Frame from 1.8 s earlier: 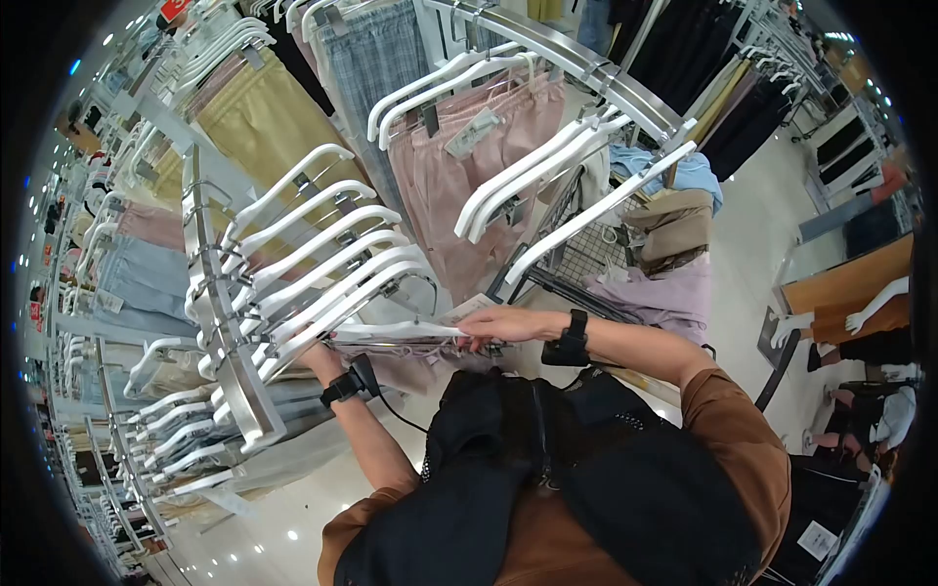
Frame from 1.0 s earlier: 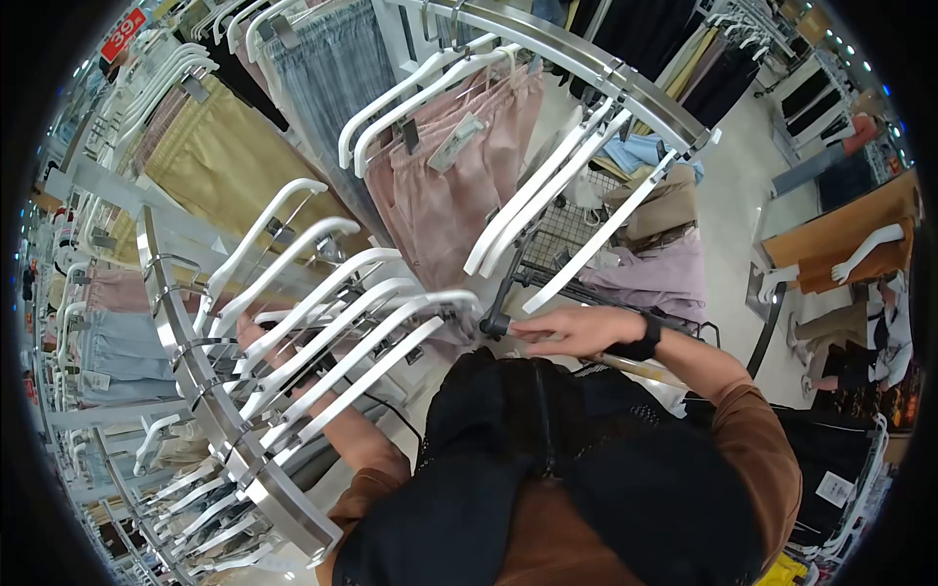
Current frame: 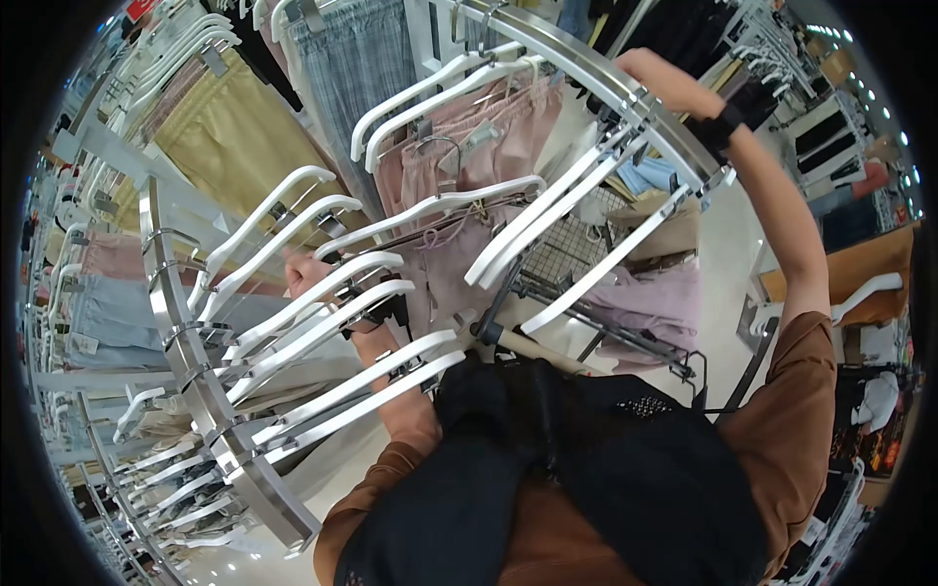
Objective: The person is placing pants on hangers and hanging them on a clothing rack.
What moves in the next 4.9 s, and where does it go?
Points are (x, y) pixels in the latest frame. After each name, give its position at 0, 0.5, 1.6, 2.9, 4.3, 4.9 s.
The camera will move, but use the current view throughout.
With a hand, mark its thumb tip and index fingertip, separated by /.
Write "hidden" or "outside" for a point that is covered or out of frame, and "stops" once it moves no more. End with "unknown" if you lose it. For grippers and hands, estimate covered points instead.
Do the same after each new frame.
pink pants on a white clip hanger: (444, 249) (460, 202) (519, 197) (515, 165) (544, 223) (500, 249)
left hand: (383, 328)/(374, 323) (311, 223)/(325, 205) (447, 190)/(468, 180) (463, 229)/(452, 206) (542, 181)/(530, 182) (453, 266)/(426, 251)
right hand: (614, 76)/(620, 76) (548, 161)/(540, 151) (599, 98)/(593, 79) (650, 87)/(659, 91) (628, 169)/(613, 174) (645, 136)/(627, 115)

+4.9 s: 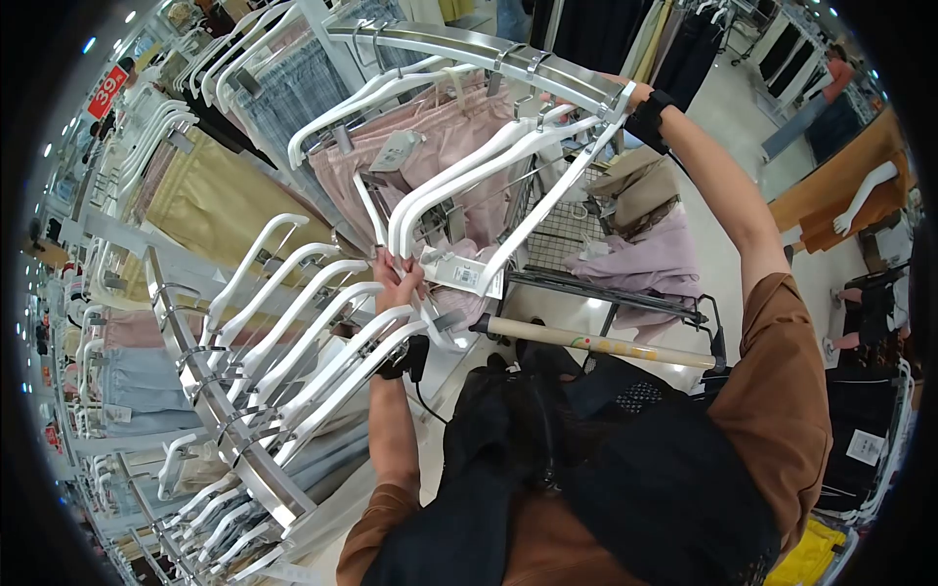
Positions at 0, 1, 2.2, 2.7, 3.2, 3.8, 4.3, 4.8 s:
pink pants on a white clip hanger: (462, 242) (430, 263) (446, 221) (444, 177) (446, 152) (454, 162) (473, 195) (473, 195)
metal shopping cart: (572, 234) (572, 234) (572, 234) (572, 234) (572, 234) (572, 234) (581, 236) (601, 234)
left hand: (421, 268)/(394, 260) (375, 299)/(371, 288) (422, 257)/(418, 233) (406, 234)/(401, 207) (427, 264)/(413, 248) (451, 298)/(452, 288) (500, 307)/(494, 293) (513, 291)/(503, 292)
right hand: (571, 99)/(555, 87) (570, 83)/(561, 81) (487, 158)/(463, 154) (455, 94)/(453, 89) (484, 43)/(485, 40) (504, 57)/(493, 47) (660, 154)/(664, 146) (686, 281)/(686, 252)

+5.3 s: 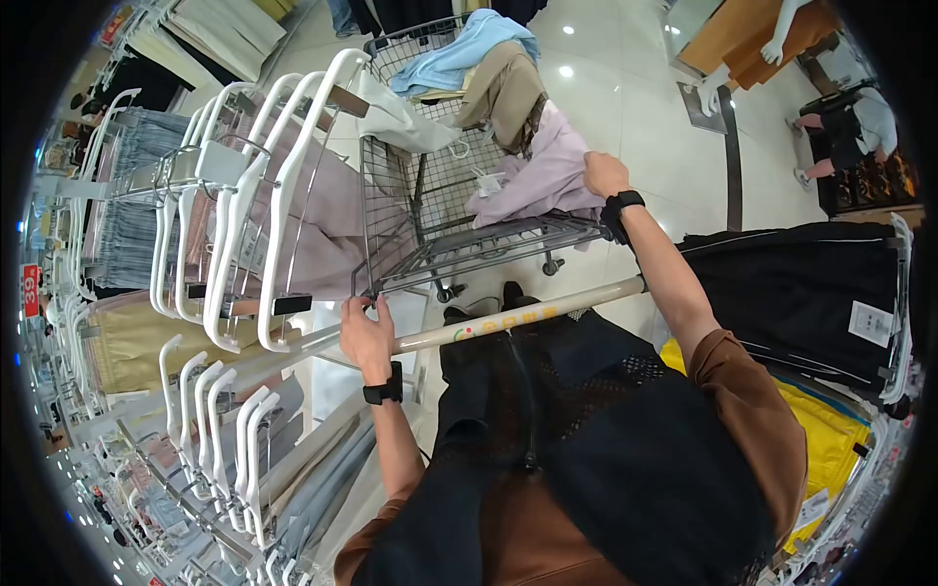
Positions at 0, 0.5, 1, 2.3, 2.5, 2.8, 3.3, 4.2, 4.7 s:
metal shopping cart: (454, 183) (472, 176) (483, 169) (500, 233) (514, 233) (538, 225) (555, 222) (540, 228) (542, 221)
left hand: (380, 299)/(368, 307) (392, 303)/(380, 309) (397, 303)/(385, 305) (400, 299)/(394, 308) (401, 299)/(394, 308) (406, 299)/(399, 308) (407, 300)/(401, 309) stops
right hand: (591, 172)/(590, 167) (606, 182)/(608, 175) (614, 197)/(611, 170) (617, 211)/(616, 197) (617, 212)/(617, 199) (612, 215)/(619, 198) (610, 210)/(619, 196) (605, 201)/(618, 189) (603, 202)/(617, 190)

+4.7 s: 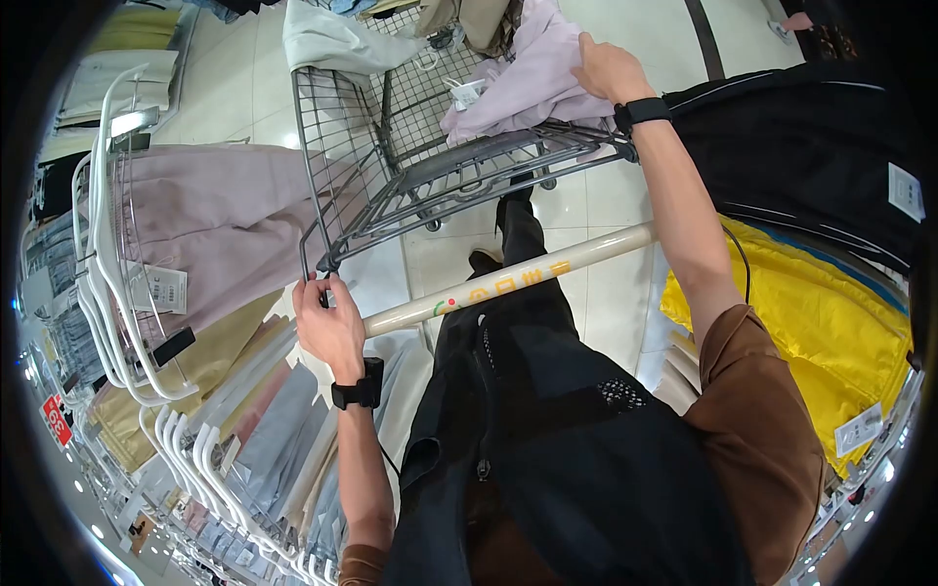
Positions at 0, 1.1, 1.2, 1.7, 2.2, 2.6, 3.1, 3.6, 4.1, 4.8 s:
metal shopping cart: (418, 117) (416, 120) (416, 119) (414, 116) (412, 108) (404, 102) (406, 120) stops
lilac pants with white drawstring: (528, 81) (528, 81) (528, 81) (528, 81) (536, 69) (526, 72) (410, 112) (664, 86) (636, 293) (556, 487)
left hand: (333, 277)/(334, 289) (334, 306)/(336, 316) (335, 308)/(337, 318) (346, 311)/(349, 320) (344, 301)/(343, 309) (330, 320)/(327, 319) (377, 212)/(312, 178) (481, 151)/(425, 91) (432, 513)/(398, 478) outside
right hand: (573, 67)/(589, 48) (572, 66)/(584, 45) (575, 65)/(586, 43) (561, 74)/(545, 31) (468, 121)/(461, 115) (462, 95)/(467, 94) unknown

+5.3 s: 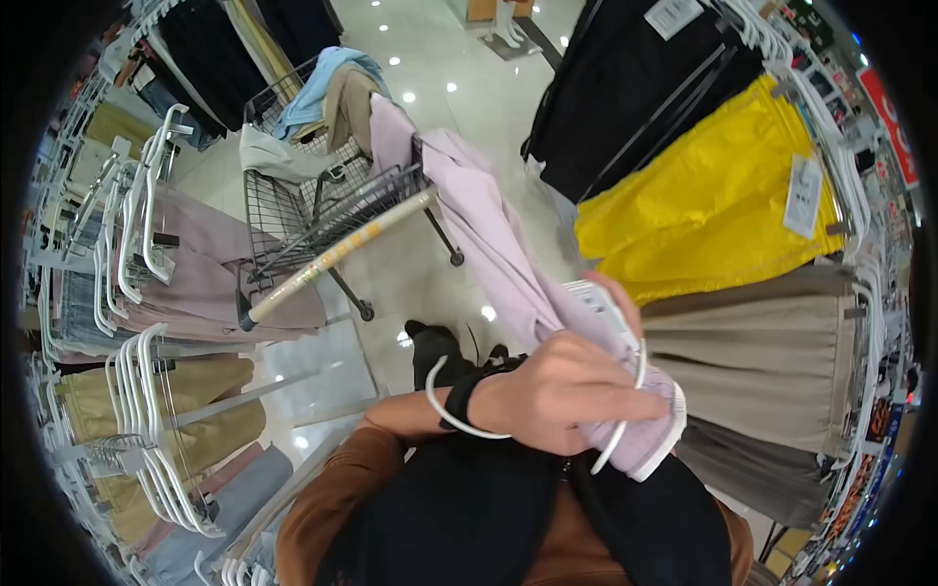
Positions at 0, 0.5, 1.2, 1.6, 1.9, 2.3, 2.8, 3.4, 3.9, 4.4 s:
lilac pants with white drawstring: (535, 293) (652, 377) (625, 317) (382, 158) (250, 200) (315, 218) (320, 214) (304, 221) (322, 227) (331, 235)
white clip hanger: (135, 198) (135, 198) (135, 198) (135, 198) (135, 198) (135, 198) (135, 198) (135, 198) (138, 204) (124, 143)
left hand: (636, 415)/(660, 398) (698, 470)/(727, 457) (441, 322)/(414, 308) (349, 325)/(333, 294) (175, 270)/(172, 261) (221, 205)/(218, 206) (229, 183)/(224, 185) (243, 214)/(244, 219) (278, 230)/(276, 240) (282, 227)/(279, 236)
right hand: (588, 309)/(592, 269) (783, 446)/(785, 431) (705, 245)/(690, 234) outside (323, 17)/(307, 18) (353, 108)/(358, 101) (342, 110)/(352, 99) (156, 102)/(154, 98) (151, 169)/(152, 164) (147, 125)/(153, 114)

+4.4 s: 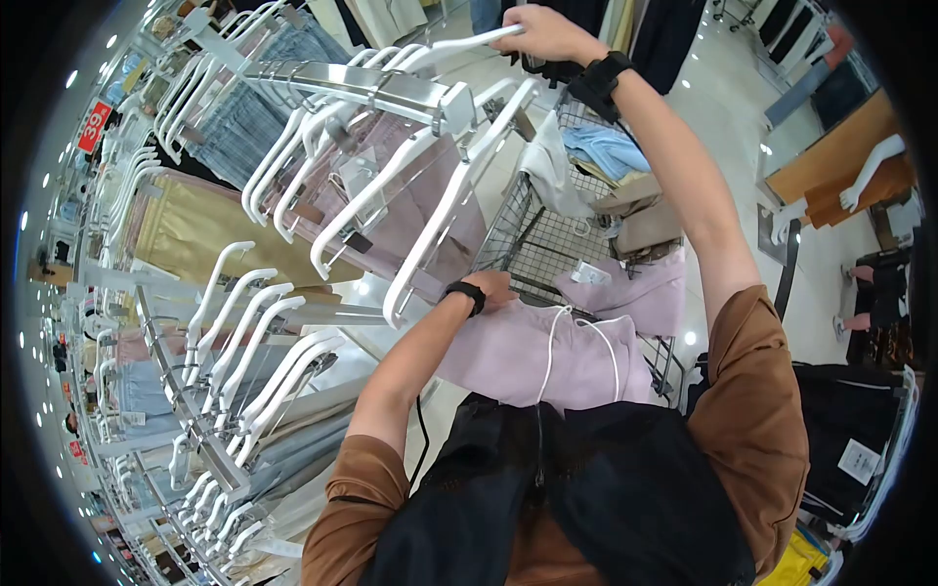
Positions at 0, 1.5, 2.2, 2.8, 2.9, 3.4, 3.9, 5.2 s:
lilac pants with white drawstring: (545, 355) (568, 339) (588, 333) (587, 332) (576, 336) (562, 353) (569, 350) (568, 347)
white clip hanger: (447, 51) (585, 177) (584, 174) (565, 195) (565, 196) (578, 195) (578, 188) (555, 190)
left hand: (517, 299)/(504, 290) (542, 245)/(536, 240) (548, 244)/(543, 237) (557, 244)/(549, 236) (543, 248)/(535, 237) (604, 299)/(583, 298) (588, 298)/(582, 292) (598, 287)/(586, 275)
right hand: (490, 49)/(506, 41) (606, 252)/(605, 264) (596, 248)/(595, 262) (582, 258)/(583, 270) (583, 261)/(585, 272) (595, 258)/(595, 267) (597, 255)/(599, 267) (596, 243)/(600, 250)

